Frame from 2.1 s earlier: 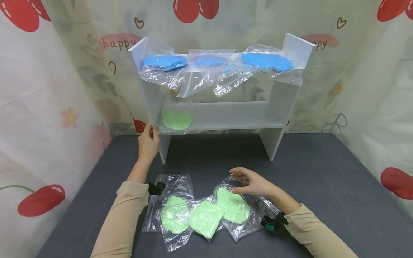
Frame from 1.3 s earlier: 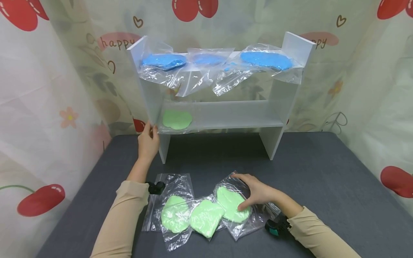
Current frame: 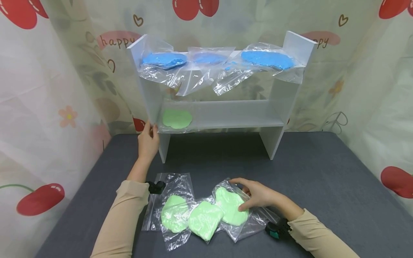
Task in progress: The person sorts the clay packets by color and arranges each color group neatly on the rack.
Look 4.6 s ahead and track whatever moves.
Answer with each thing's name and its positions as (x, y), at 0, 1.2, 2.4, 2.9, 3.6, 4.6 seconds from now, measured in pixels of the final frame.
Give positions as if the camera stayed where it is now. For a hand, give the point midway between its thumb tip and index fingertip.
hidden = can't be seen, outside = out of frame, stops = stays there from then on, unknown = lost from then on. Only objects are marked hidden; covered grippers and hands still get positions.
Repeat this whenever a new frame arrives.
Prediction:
green clay in clear bag: (232, 206) (233, 196) (237, 188) (237, 182) (234, 172) (232, 163)
right hand: (232, 192) (240, 189) (244, 181) (245, 176) (243, 169) (243, 161)

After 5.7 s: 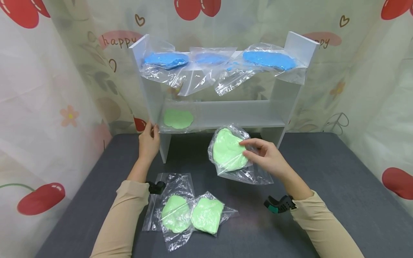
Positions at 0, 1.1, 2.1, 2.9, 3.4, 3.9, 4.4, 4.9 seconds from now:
green clay in clear bag: (229, 150) (225, 134) (219, 123) (216, 118) (214, 116) (213, 115) (211, 114) (209, 113)
right hand: (241, 150) (237, 135) (231, 123) (225, 119) (224, 119) (222, 118) (219, 117) (218, 114)

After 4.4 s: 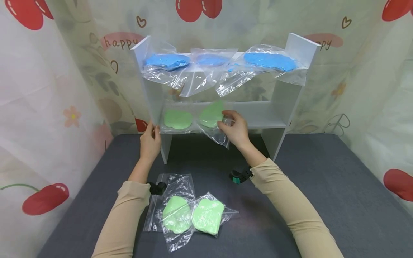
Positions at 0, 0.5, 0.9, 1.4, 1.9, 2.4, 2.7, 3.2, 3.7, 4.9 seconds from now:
right hand: (220, 117) (218, 115) (218, 114) (218, 114) (224, 116) (227, 120) (229, 124) (232, 137) (232, 152) (217, 189)

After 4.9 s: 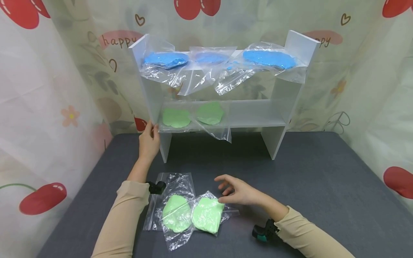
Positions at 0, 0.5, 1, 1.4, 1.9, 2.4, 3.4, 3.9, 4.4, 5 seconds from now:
green clay in clear bag: (208, 215) (208, 215) (208, 215) (208, 215) (208, 214) (209, 213) (209, 211) (210, 206) (213, 197) (216, 186)
right hand: (216, 187) (214, 197) (214, 199) (213, 200) (213, 200) (213, 198) (215, 198) (216, 194) (220, 186) (225, 176)

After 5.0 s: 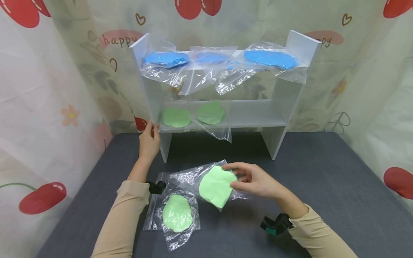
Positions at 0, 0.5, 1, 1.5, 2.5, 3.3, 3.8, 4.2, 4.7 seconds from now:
green clay in clear bag: (217, 186) (222, 177) (226, 167) (230, 156) (241, 131) (250, 118) (247, 118) (242, 117) (237, 117)
right hand: (226, 176) (232, 168) (237, 159) (243, 149) (252, 130) (259, 119) (255, 119) (251, 119) (246, 118)

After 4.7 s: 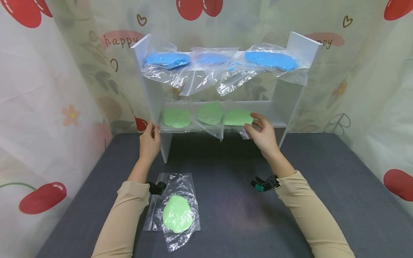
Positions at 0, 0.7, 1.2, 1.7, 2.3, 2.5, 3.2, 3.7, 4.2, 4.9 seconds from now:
right hand: (246, 119) (242, 117) (241, 117) (241, 118) (245, 121) (245, 123) (239, 139) (217, 166) (202, 187) (193, 196)

